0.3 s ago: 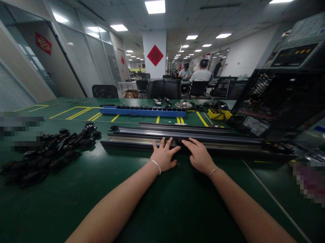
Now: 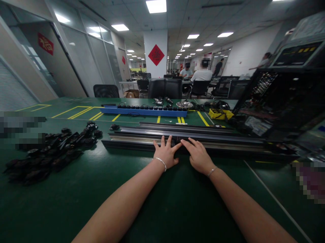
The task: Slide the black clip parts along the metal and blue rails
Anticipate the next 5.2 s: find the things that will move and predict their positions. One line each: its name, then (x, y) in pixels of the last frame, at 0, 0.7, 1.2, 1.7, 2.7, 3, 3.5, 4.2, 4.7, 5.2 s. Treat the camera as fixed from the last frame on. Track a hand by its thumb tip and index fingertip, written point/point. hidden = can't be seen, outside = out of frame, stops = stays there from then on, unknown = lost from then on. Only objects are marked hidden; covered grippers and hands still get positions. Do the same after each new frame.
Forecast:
black plastic clip: (177, 140) (175, 140) (171, 140) (165, 140) (153, 139) (150, 139) (145, 139) (138, 139) (132, 138) (121, 138)
left hand: (179, 161)/(182, 143) (176, 157)/(180, 144) (173, 157)/(175, 144) (167, 155)/(169, 143) (155, 153)/(157, 142) (152, 153)/(154, 142) (147, 153)/(149, 141) (139, 151)/(140, 141) (133, 151)/(135, 140) (122, 150)/(123, 139)
right hand: (193, 155)/(181, 141) (196, 153)/(191, 139) stops

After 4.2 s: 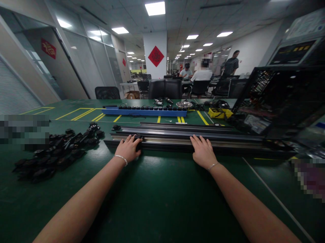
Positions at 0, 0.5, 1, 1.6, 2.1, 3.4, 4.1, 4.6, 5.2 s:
black plastic clip: (139, 138) (134, 137) (123, 137) (117, 137) (113, 137) (100, 136) stops
left hand: (140, 150)/(141, 140) (134, 150)/(136, 139) (124, 149)/(125, 139) (118, 148)/(119, 139) (113, 148)/(114, 138) (101, 143)/(100, 141) (154, 141)/(153, 134) stops

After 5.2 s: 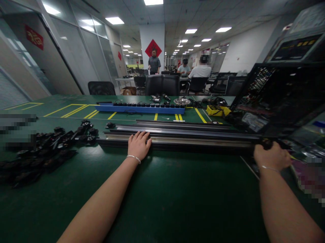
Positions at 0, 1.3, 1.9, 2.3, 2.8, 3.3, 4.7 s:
black plastic clip: (266, 144) (248, 143) (236, 142) (226, 141) (213, 140) (203, 140) (187, 139)
right hand: (258, 146)/(270, 143) (257, 146)/(252, 141) (247, 145)/(240, 141) (236, 143)/(229, 140) (223, 143)/(215, 139) (213, 144)/(205, 138) (200, 148)/(191, 137)

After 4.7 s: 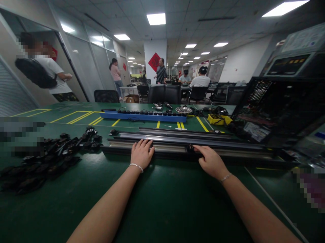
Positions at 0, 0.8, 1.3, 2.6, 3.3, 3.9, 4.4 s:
black plastic clip: (190, 148) (183, 147) (180, 146) (177, 146) (171, 146) (164, 146) (162, 145)
left hand: (153, 148)/(152, 141) (174, 165)/(177, 151) (179, 167)/(183, 151) (177, 164)/(182, 150) (171, 162)/(176, 149) (162, 161)/(167, 149) (160, 160)/(166, 149)
right hand: (203, 157)/(193, 146) (194, 159)/(186, 147) (191, 161)/(184, 148) (198, 159)/(192, 148) stops

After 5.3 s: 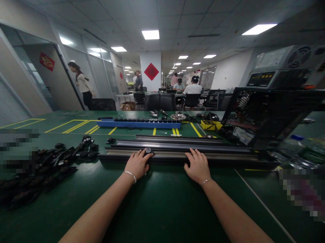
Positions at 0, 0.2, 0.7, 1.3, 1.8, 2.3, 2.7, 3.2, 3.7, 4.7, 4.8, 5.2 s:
black plastic clip: (148, 151) (144, 151) (138, 151) (126, 151) (119, 150) (116, 150) (113, 150) (109, 150) (108, 149) (98, 150) (94, 150) (92, 150)
left hand: (147, 165)/(152, 154) (142, 164)/(148, 154) (136, 164)/(140, 154) (123, 163)/(128, 153) (116, 163)/(121, 153) (112, 163)/(117, 153) (109, 163)/(115, 152) (105, 162)/(110, 152) (104, 163)/(110, 150) (100, 160)/(101, 149) (98, 160)/(97, 151) (93, 161)/(94, 153)

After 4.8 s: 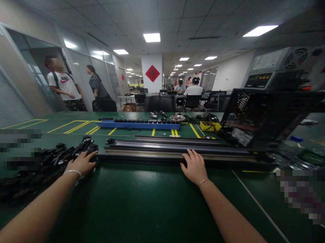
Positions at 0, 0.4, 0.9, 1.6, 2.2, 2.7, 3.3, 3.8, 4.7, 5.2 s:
black plastic clip: hidden hidden hidden hidden hidden (260, 155) (256, 155) (252, 155) (245, 155) (235, 157)
left hand: (96, 160)/(96, 151) (92, 161)/(93, 153) (88, 159)/(93, 155) (101, 153)/(100, 149) (138, 160)/(138, 154) (138, 161)/(137, 154) unknown
right hand: (183, 163)/(183, 155) (183, 162)/(183, 155) (183, 163)/(183, 155) (182, 162)/(184, 160) (239, 152)/(250, 148) (253, 154)/(268, 154) (251, 155)/(260, 154) (252, 157)/(254, 153) (247, 160)/(247, 153) (238, 162)/(237, 153)

